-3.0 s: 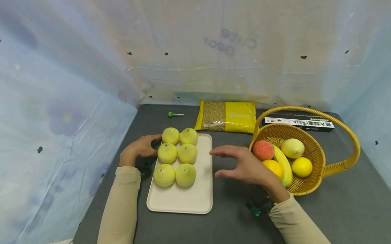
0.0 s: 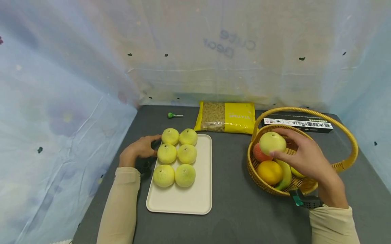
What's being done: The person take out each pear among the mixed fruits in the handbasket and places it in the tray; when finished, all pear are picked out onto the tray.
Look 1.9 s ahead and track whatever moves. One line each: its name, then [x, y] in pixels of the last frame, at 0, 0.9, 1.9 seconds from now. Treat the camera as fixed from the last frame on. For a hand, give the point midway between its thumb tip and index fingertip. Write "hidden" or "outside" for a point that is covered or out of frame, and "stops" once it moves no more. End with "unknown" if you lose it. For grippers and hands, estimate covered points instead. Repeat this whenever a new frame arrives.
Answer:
pale yellow-green pear: [272, 144] [216, 178] [168, 201]
right hand: [270, 143] [211, 179] [162, 205]

